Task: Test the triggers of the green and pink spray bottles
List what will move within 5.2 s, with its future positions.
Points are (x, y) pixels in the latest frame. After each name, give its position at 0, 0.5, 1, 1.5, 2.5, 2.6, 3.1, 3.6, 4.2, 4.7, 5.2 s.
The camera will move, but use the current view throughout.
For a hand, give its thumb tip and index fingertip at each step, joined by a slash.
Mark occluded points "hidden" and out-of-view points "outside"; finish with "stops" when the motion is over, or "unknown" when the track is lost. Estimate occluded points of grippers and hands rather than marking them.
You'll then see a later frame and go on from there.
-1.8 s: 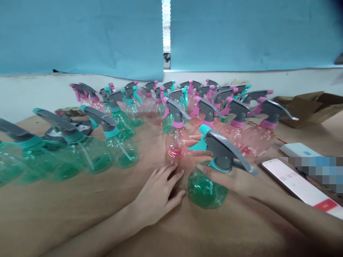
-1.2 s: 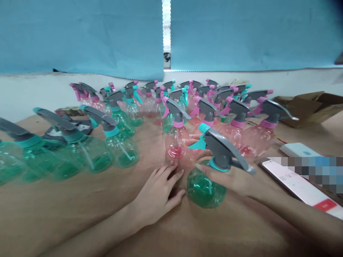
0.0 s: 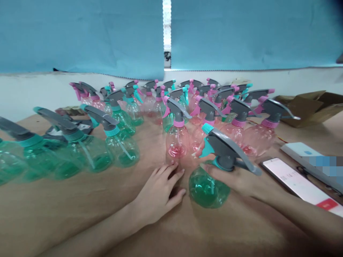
right hand: (205, 164)/(211, 170) (199, 163)/(198, 168) stops

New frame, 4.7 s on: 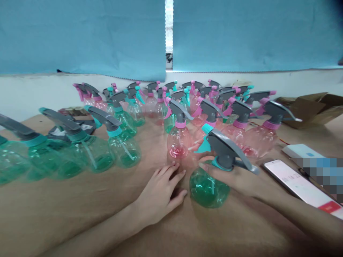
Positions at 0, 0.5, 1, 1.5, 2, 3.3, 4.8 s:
green spray bottle: (215, 175) (215, 176) (215, 175) (214, 175) (198, 174) (151, 142) (150, 137)
left hand: (184, 193)/(185, 174) (185, 193)/(185, 173) (185, 192)/(186, 173) (184, 193)/(185, 173) (197, 214)/(186, 168) (142, 195)/(145, 181) (148, 198)/(154, 190)
right hand: (202, 164)/(200, 169) (199, 165)/(197, 168) (199, 165)/(196, 165) (197, 165)/(193, 159) (177, 164)/(185, 168) (141, 142)/(157, 128) (170, 143)/(186, 123)

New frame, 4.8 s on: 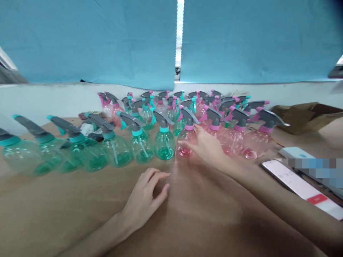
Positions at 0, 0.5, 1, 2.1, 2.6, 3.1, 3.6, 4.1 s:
pink spray bottle: (188, 136) (198, 152) (217, 170) (230, 163) (230, 161) (227, 162) (229, 160) hidden
left hand: (165, 185)/(170, 179) (189, 180)/(184, 158) (218, 200)/(205, 162) (196, 172)/(194, 154) (194, 175)/(194, 162) stops
right hand: (181, 141)/(194, 126) (193, 160)/(203, 147) (212, 176)/(209, 156) (222, 157)/(226, 161) (220, 156)/(204, 141) (215, 158)/(210, 153) (217, 153)/(215, 150) unknown

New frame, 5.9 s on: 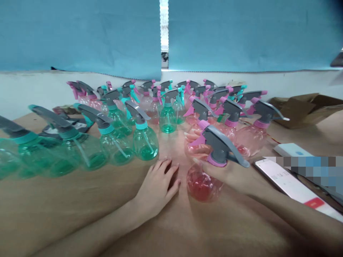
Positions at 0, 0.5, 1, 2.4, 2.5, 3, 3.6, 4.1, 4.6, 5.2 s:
right hand: (196, 162)/(188, 146) (198, 160)/(190, 142) (197, 161)/(196, 158) (198, 160)/(193, 154) (197, 160)/(194, 155) (201, 160)/(199, 157) (201, 158)/(197, 153) (202, 160)/(196, 155) (204, 159)/(205, 163) (201, 160)/(197, 153)

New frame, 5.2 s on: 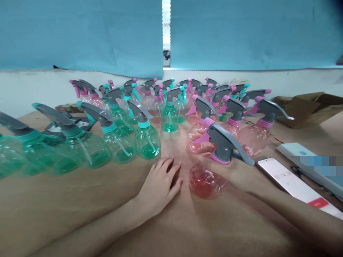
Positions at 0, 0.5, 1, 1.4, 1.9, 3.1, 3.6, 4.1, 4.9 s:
pink spray bottle: (214, 168) (214, 168) (213, 168) (214, 168) (214, 168) (213, 167) (212, 168) (190, 171) (174, 141)
left hand: (181, 178)/(181, 166) (181, 178)/(181, 166) (181, 177)/(181, 166) (180, 178)/(181, 166) (180, 178)/(181, 166) (180, 179)/(180, 166) (183, 185)/(185, 167) (194, 201)/(183, 167) (162, 188)/(165, 168)
right hand: (204, 159)/(199, 152) (201, 158)/(200, 154) (202, 157)/(201, 155) (202, 157)/(202, 157) (202, 156)/(204, 158) (202, 157)/(198, 156) (205, 158)/(199, 159) (171, 162)/(172, 155) (169, 148)/(178, 133)

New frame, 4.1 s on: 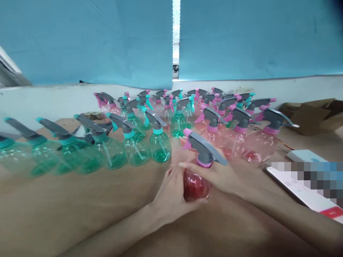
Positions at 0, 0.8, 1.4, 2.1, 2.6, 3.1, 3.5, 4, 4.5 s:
pink spray bottle: (200, 172) (185, 145) (183, 140) stops
pink spray bottle: (210, 136) (210, 136) (210, 136) (210, 136) (209, 137) (224, 164) (235, 174) (235, 172) (230, 171)
left hand: (204, 201)/(193, 169) (174, 188)/(176, 170) (175, 190)/(178, 176) (175, 188)/(180, 176) (179, 185)/(187, 179) (218, 192)/(207, 159) (221, 198)/(212, 167) (217, 201)/(212, 168) (193, 185)/(195, 166)
right hand: (184, 163)/(184, 157) (180, 151)/(188, 138) (179, 144)/(187, 130) (216, 145)/(221, 139) (206, 144)/(213, 132) (225, 177)/(228, 155) (231, 180)/(227, 149) (223, 161)/(242, 167) (221, 164)/(219, 165)

